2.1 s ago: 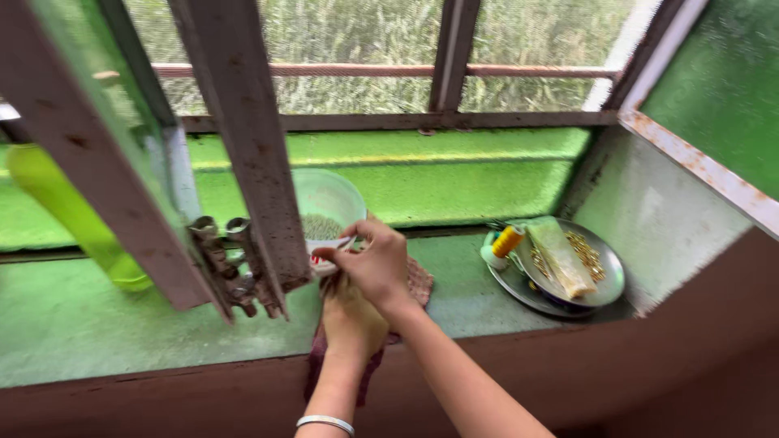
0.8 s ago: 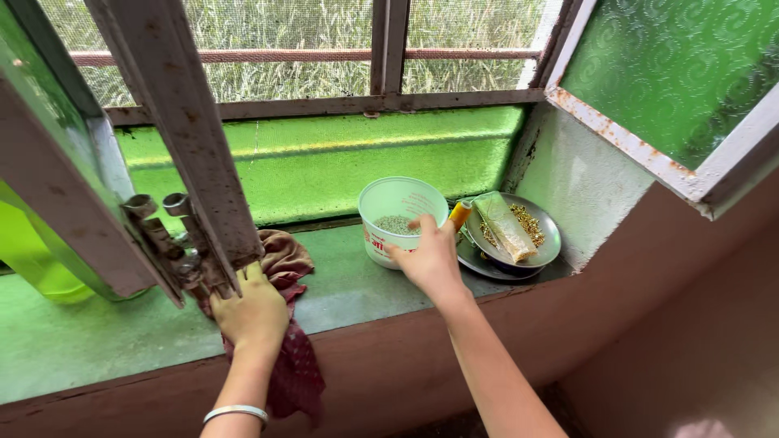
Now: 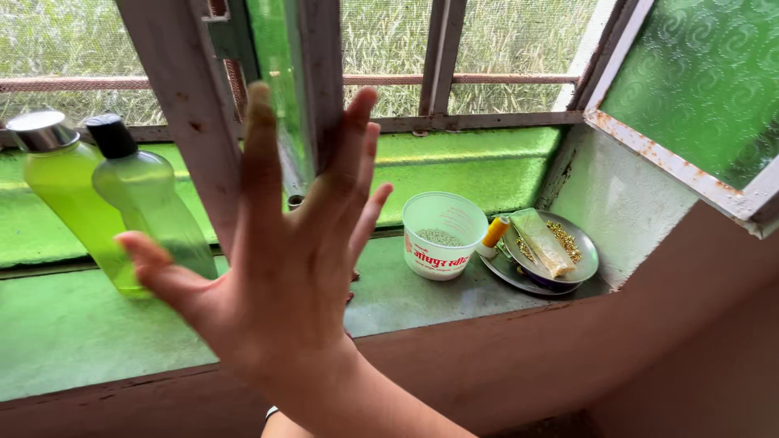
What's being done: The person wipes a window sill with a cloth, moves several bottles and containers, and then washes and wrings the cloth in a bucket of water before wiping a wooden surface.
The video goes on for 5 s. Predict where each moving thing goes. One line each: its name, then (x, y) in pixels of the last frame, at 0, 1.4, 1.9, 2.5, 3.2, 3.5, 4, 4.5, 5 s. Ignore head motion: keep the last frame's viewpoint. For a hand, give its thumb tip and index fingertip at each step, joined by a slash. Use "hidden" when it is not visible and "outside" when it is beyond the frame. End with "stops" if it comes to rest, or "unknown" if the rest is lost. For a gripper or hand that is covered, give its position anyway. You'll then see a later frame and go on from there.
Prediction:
maroon cloth: (351, 292) (311, 303) (274, 296) (309, 287) (270, 293) (276, 291) (306, 316) (282, 305) (303, 309)
green glass window shutter: (201, 109) (315, 72) (307, 61) stops
second green glass window shutter: (302, 91) (460, 50) (455, 38) stops
left hand: (321, 278)/(300, 261) (318, 280)/(299, 262) (268, 294)/(251, 263) (343, 268)/(338, 241) (281, 290)/(279, 253) (298, 271)/(297, 242) (306, 320)/(300, 274) (299, 319)/(271, 288) (307, 293)/(293, 260)
right hand: (136, 237)/(255, 102) (389, 141)/(450, 71) (259, 289)/(246, 264) (340, 269)/(346, 244) (268, 288)/(288, 257) (297, 266)/(316, 238) (347, 288)/(367, 269) (285, 270)/(309, 243) (328, 311)/(350, 279)

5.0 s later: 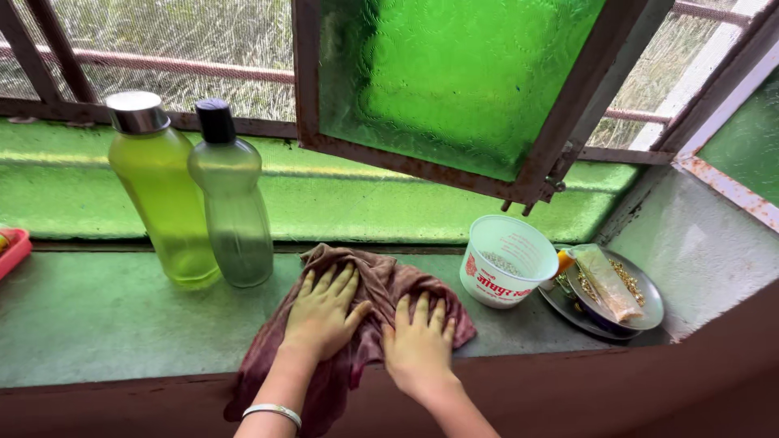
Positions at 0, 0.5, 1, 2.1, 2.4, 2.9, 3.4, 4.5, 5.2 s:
maroon cloth: (359, 319) (343, 312) (352, 310) (348, 313) (335, 330) (397, 313) (356, 316) (321, 353) (190, 338)
left hand: (367, 303)/(353, 266) (360, 308)/(346, 275) (357, 294)/(345, 264) (356, 283)/(346, 255) (351, 333)/(340, 301) (417, 284)/(418, 259) (354, 277)/(341, 251) (286, 291)/(277, 303) (141, 268)/(133, 283)
right hand: (385, 325)/(408, 293) (367, 289)/(366, 260) (375, 311)/(375, 280) (365, 286)/(376, 256) (373, 350)/(366, 310) (422, 301)/(434, 264) (373, 288)/(360, 259) (352, 305)/(339, 291) (205, 242)/(262, 201)

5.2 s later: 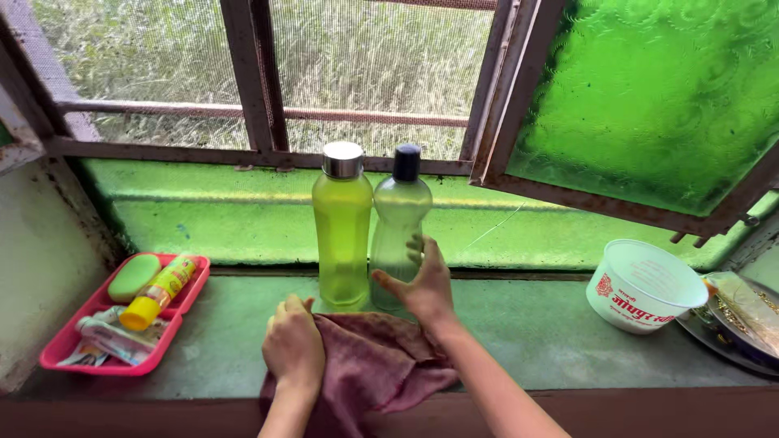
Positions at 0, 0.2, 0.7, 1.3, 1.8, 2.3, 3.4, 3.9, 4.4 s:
maroon cloth: (363, 365) (344, 351) (354, 333) (354, 333) (354, 333) (354, 333) (321, 314) (275, 352) (346, 321)
lime green bottle with steel cap: (342, 229) (342, 229) (345, 213) (510, 244) (538, 267) (534, 276) (525, 276) stops
grey-green bottle with black cap: (400, 229) (418, 234) (459, 236) (575, 272) (629, 282) (627, 287) (464, 274) stops
left hand: (308, 298)/(299, 311) (291, 270)/(280, 282) (371, 269)/(322, 227) (513, 295)/(473, 241) (542, 319)/(511, 262) (534, 336)/(488, 262) (345, 305)/(339, 273) (291, 375)/(281, 329) (365, 325)/(361, 289)
right hand: (373, 276)/(415, 236) (392, 280)/(431, 241) (431, 285)/(471, 244) (524, 314)/(569, 284) (559, 321)/(614, 294) (557, 334)/(647, 303) (353, 290)/(387, 274) (303, 368)/(321, 328) (378, 322)/(399, 291)

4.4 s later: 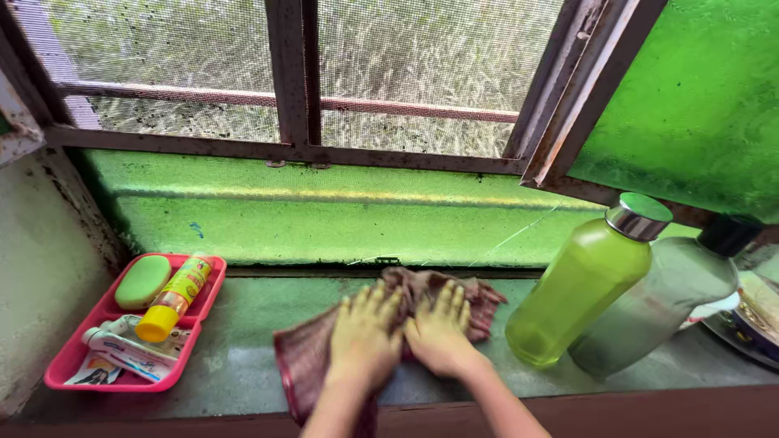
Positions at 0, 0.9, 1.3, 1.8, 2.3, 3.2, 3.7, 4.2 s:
maroon cloth: (383, 326) (362, 355) (333, 325) (356, 350) (323, 329) (267, 377) (218, 369) (129, 415)
pink tray of toiletries: (140, 321) (140, 321) (140, 321) (140, 321) (140, 321) (143, 325) (116, 308) (55, 272)
left hand: (402, 330)/(394, 291) (395, 365)/(392, 314) (353, 321)/(342, 279) (390, 356)/(375, 308) (338, 321)/(320, 283) (112, 369)/(78, 396) (56, 357)/(24, 381) outside
right hand: (408, 324)/(427, 292) (405, 360)/(424, 321) (358, 318)/(377, 283) (401, 347)/(398, 301) (351, 316)/(362, 281) (264, 348)/(259, 295) (199, 322)/(208, 277) (78, 375)/(44, 340)

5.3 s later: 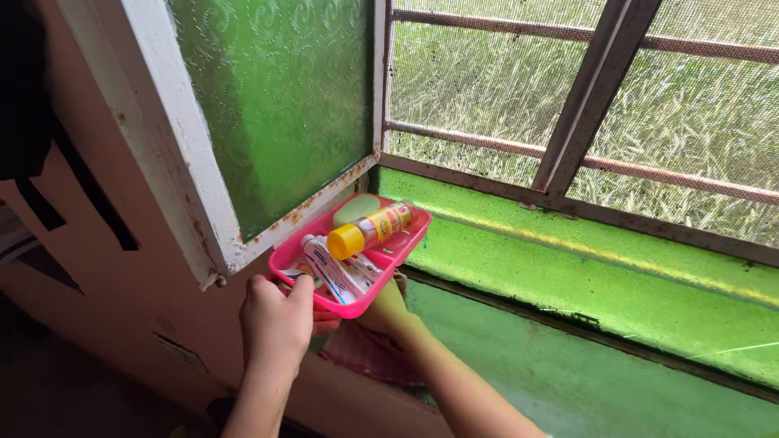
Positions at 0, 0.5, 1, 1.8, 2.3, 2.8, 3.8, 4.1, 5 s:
maroon cloth: (371, 347) (401, 374) (457, 352) (394, 376) (489, 388) (485, 350) (532, 358) (491, 385) (484, 352)
pink tray of toiletries: (352, 252) (356, 242) (358, 234) (358, 244) (366, 286) (356, 297) (366, 298) stops
left hand: (305, 273)/(299, 280) (315, 265)/(316, 270) (313, 253)/(319, 255) (320, 269)/(306, 279) (337, 305)/(322, 313) (335, 323)/(309, 328) (467, 334)/(470, 309) (473, 366)/(459, 340) (479, 317)/(442, 303)
right hand: (336, 297)/(334, 269) (388, 399)/(365, 382) (440, 320)/(423, 292) (362, 385)/(338, 366) (491, 305)/(469, 330) (440, 337)/(446, 306) (494, 344)/(490, 317) (468, 410)/(462, 359) (449, 352)/(446, 305)

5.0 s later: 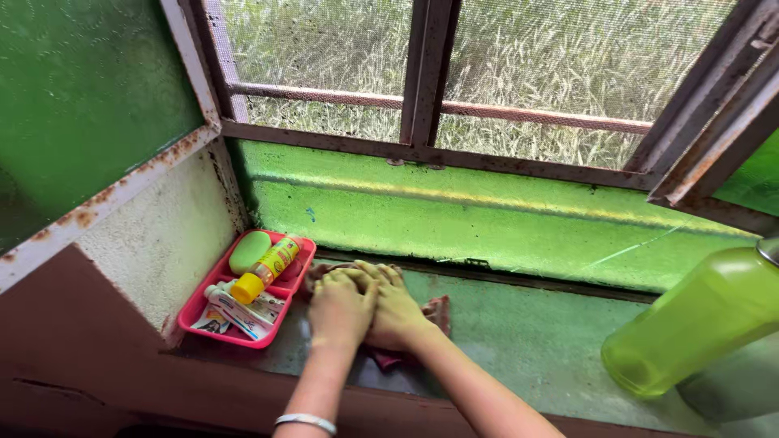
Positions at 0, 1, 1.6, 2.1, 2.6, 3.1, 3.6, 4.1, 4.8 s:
maroon cloth: (383, 316) (439, 366) outside outside hidden hidden hidden hidden hidden
left hand: (376, 283)/(339, 276) (421, 324)/(410, 308) (331, 386)/(325, 362) outside unknown
right hand: (347, 325)/(339, 278) (411, 358)/(407, 327) (353, 385)/(351, 366) outside unknown

